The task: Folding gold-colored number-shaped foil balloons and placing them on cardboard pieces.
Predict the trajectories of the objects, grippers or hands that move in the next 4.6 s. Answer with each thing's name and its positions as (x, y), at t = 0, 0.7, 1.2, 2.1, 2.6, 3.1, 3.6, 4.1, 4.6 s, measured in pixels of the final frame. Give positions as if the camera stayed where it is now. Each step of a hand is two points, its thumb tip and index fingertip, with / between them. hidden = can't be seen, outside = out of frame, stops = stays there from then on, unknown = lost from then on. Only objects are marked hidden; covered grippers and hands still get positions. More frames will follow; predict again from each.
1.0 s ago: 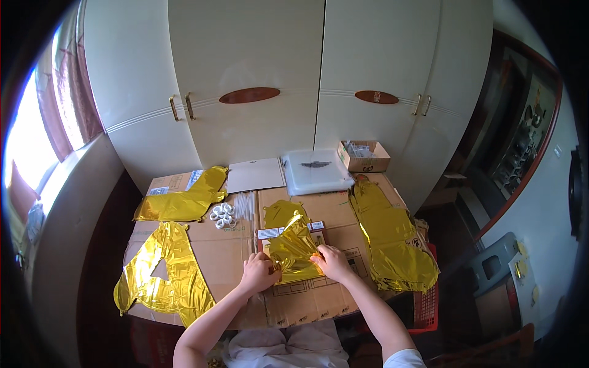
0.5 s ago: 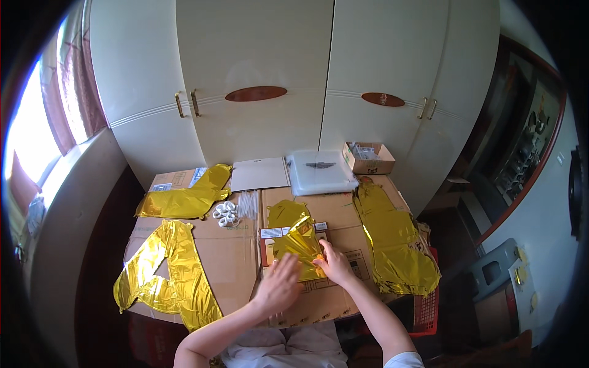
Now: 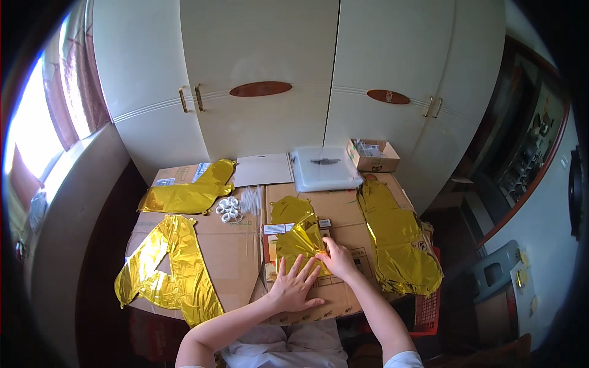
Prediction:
printed FALL packaging card: (271, 238) (271, 238) (271, 238) (317, 202) (366, 213) stops
right hand: (316, 256)/(324, 237) (325, 279)/(322, 267) (321, 268)/(322, 258) (348, 190)/(347, 188) (393, 211)/(396, 203) (301, 217)/(296, 210) unknown

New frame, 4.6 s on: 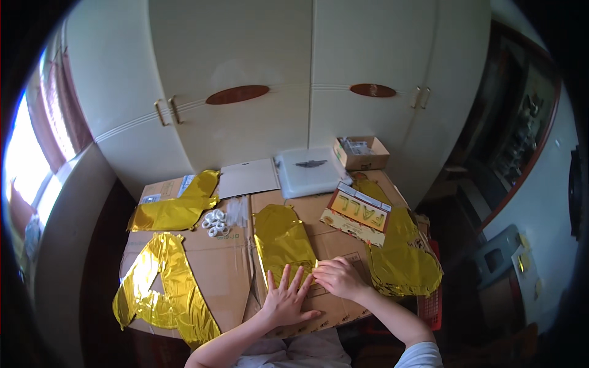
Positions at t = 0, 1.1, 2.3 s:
right hand: (317, 279)/(315, 274) (316, 280)/(310, 274) (326, 267)/(313, 265)

